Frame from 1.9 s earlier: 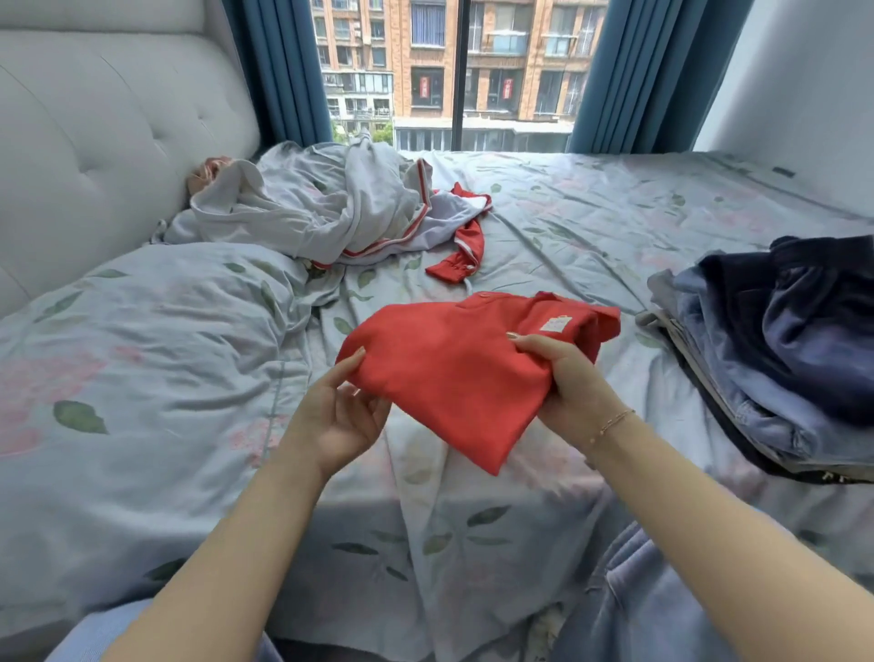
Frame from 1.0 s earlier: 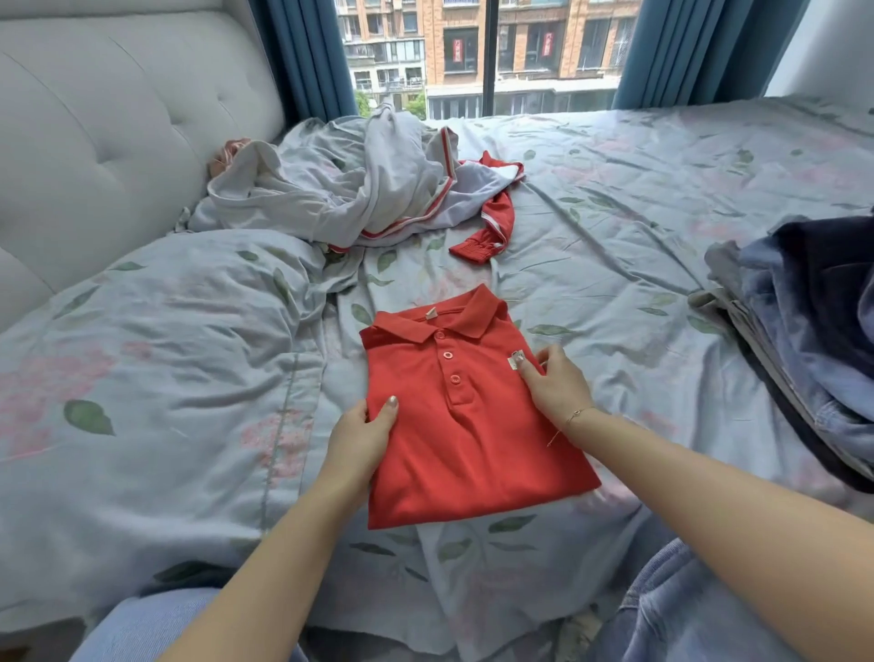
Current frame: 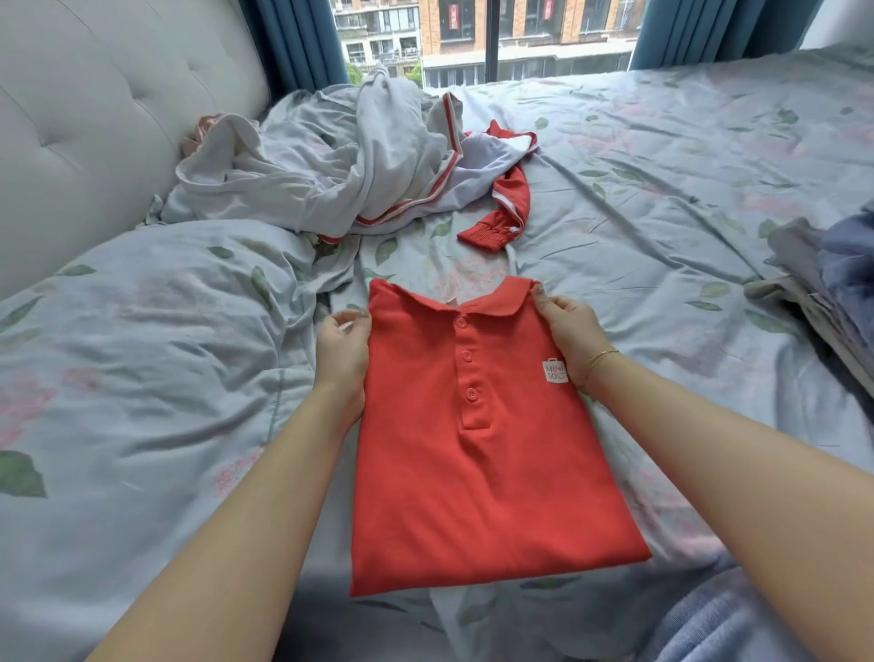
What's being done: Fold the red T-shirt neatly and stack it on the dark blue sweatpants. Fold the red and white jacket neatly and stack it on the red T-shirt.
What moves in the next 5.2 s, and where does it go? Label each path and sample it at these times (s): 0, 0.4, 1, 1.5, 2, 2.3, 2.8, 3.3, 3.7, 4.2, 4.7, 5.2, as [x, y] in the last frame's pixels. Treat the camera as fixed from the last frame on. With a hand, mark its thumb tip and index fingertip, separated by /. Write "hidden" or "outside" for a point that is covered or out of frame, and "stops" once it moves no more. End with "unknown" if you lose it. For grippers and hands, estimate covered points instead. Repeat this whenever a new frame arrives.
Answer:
red polo T-shirt: [481, 444] [482, 444] [480, 442] [479, 453] [478, 441] [473, 430] [682, 313] outside outside outside outside outside
left hand: [366, 312]/[364, 314] [382, 327]/[384, 317] [385, 388]/[361, 367] [372, 539]/[361, 503] [415, 438]/[421, 447] [427, 414]/[435, 412] [747, 319]/[742, 306] outside outside outside outside/[860, 181] [395, 328]/[363, 274]
right hand: [529, 291]/[525, 312] [519, 296]/[523, 309] [557, 361]/[563, 369] [615, 522]/[601, 452] [542, 412]/[526, 421] [528, 417]/[520, 402] outside outside outside outside outside [509, 304]/[501, 260]

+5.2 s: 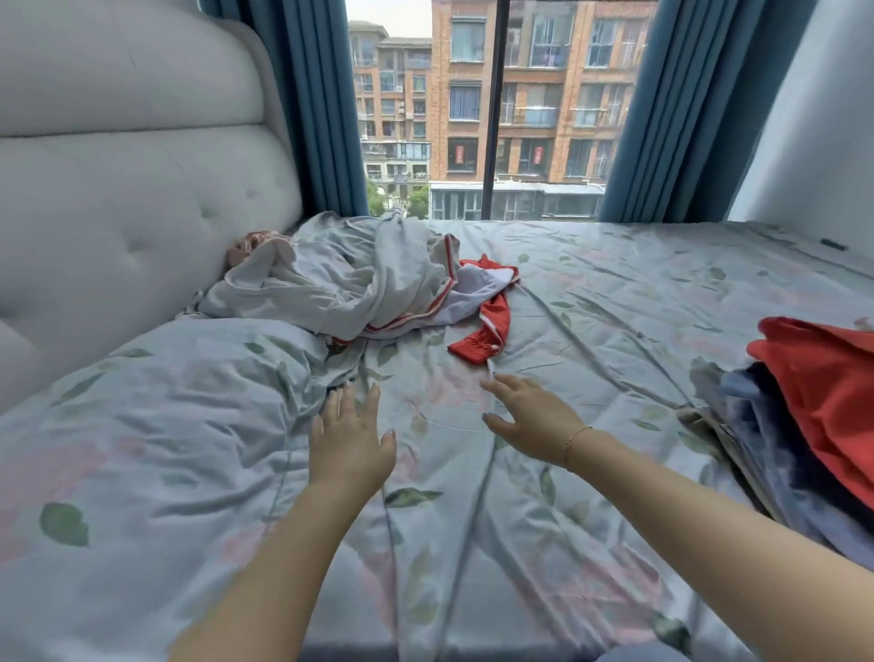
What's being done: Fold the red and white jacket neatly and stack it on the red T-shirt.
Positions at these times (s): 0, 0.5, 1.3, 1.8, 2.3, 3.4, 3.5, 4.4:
red and white jacket: [475, 293] [478, 294] [455, 296] [449, 325] [438, 344] [414, 481] [415, 479] [412, 526]
left hand: [390, 425]/[370, 379] [396, 418]/[387, 387] [405, 394]/[422, 409] [428, 428]/[433, 424] [391, 492]/[395, 432] [361, 458]/[316, 451] [366, 439]/[340, 403] [424, 443]/[415, 447]
right hand: [482, 413]/[479, 377] [464, 371]/[466, 346] [423, 413]/[420, 417] [479, 418]/[466, 423] [450, 409]/[439, 407] [523, 444]/[520, 438] [540, 444]/[550, 459] [536, 442]/[523, 428]

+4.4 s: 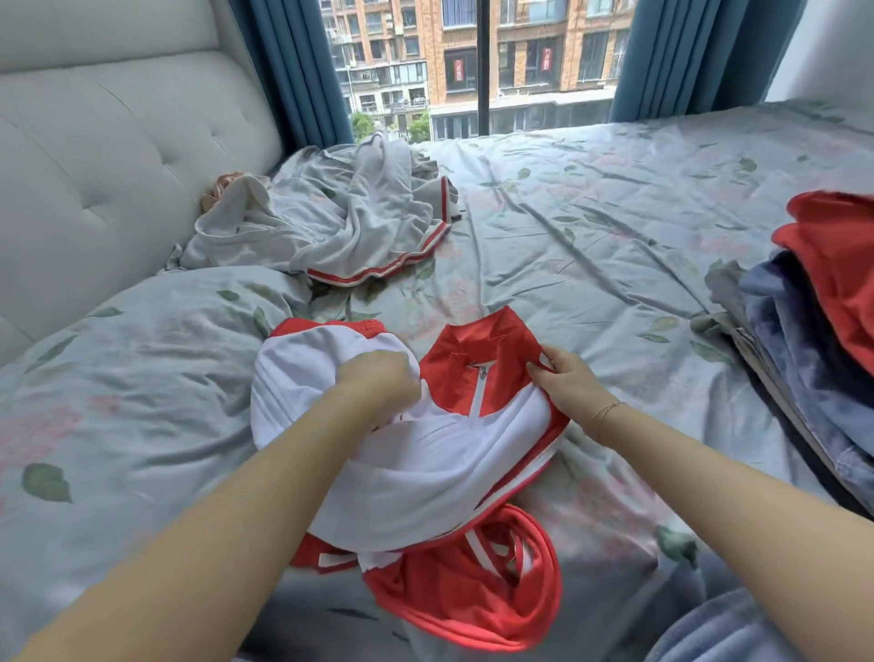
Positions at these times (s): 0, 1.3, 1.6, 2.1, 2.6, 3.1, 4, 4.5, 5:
red and white jacket: [417, 457] outside outside [625, 10] [610, 56] [341, 329] [257, 396] [239, 423] [231, 426]

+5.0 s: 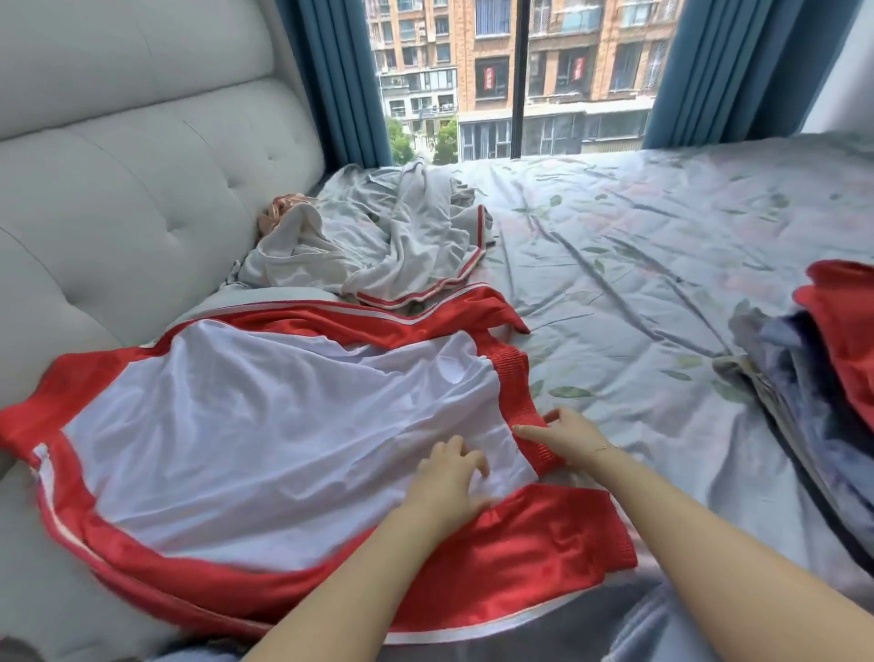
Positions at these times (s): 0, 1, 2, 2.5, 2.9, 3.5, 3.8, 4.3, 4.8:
red and white jacket: [300, 437] [357, 425] [432, 450] [420, 471] [423, 476] [427, 424] [415, 413] [412, 417] [410, 431]
left hand: [498, 499]/[483, 478] [541, 381]/[504, 358] [542, 567]/[535, 527] [447, 589]/[478, 565] [453, 600]/[472, 586] [446, 440]/[447, 451] [434, 418]/[430, 430] [444, 426]/[418, 430] [379, 487]/[379, 479]
right hand: [514, 431]/[534, 439] [553, 470]/[550, 430] [651, 544]/[588, 484] [676, 588]/[618, 509] [681, 540]/[664, 511] [665, 398]/[671, 398] [613, 375]/[621, 380] [551, 425]/[542, 398] [462, 499]/[464, 508]

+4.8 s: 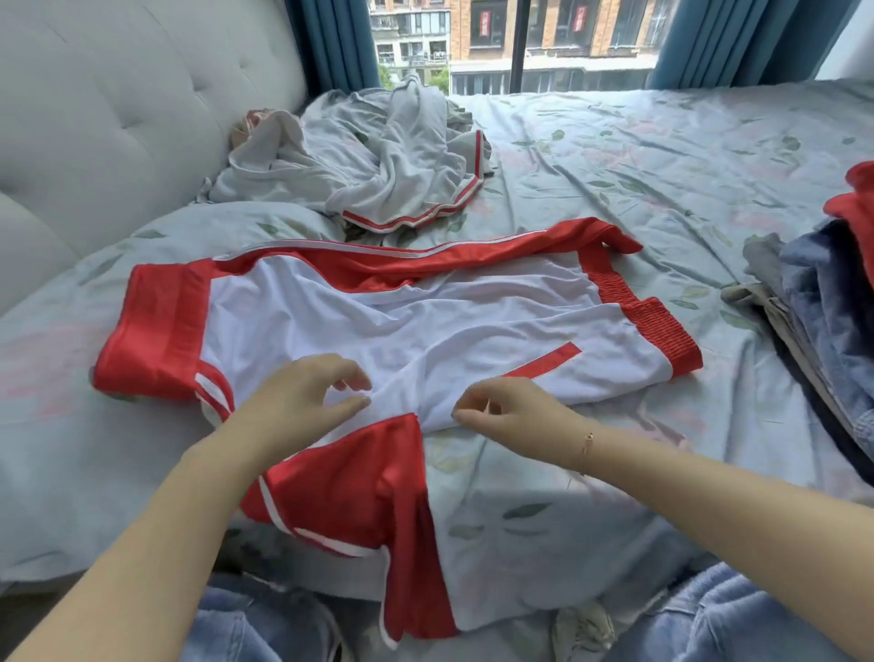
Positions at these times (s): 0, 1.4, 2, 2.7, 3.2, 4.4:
red and white jacket: [403, 341] [392, 331] [390, 332] [372, 332] [372, 332] [381, 329]
left hand: [368, 399]/[368, 391] [189, 382]/[165, 379] [285, 377]/[289, 334] [298, 380]/[319, 343] [397, 382]/[426, 347] [330, 406]/[393, 343]
right hand: [459, 413]/[460, 423] [394, 317]/[408, 338] [389, 356]/[393, 372] [503, 290]/[513, 292] [586, 383]/[606, 380] [670, 369]/[618, 356]

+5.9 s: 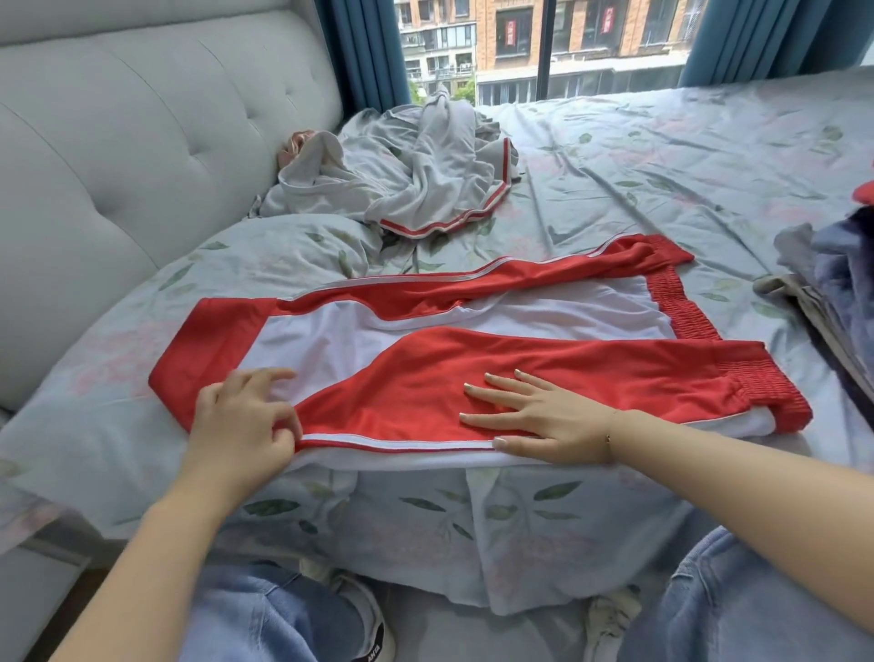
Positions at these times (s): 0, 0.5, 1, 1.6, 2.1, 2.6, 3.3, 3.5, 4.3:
red and white jacket: [457, 362] [448, 359] [465, 354] [480, 352] [445, 373] [437, 375] [435, 376] [442, 377] [429, 381]
left hand: [277, 439]/[296, 447] [468, 315]/[476, 305] [411, 272]/[392, 266] [455, 265]/[455, 259] [441, 355]/[457, 354] [524, 366]/[515, 332] [363, 297]/[377, 277] [328, 310]/[323, 289] [279, 307]/[288, 302]
right hand: [493, 436]/[459, 411] [600, 304]/[587, 290] [598, 272]/[588, 247] [656, 258]/[647, 251] [718, 347]/[693, 345] [592, 346]/[590, 317] [496, 309]/[494, 297] [464, 291]/[468, 304] [469, 328]/[462, 320]

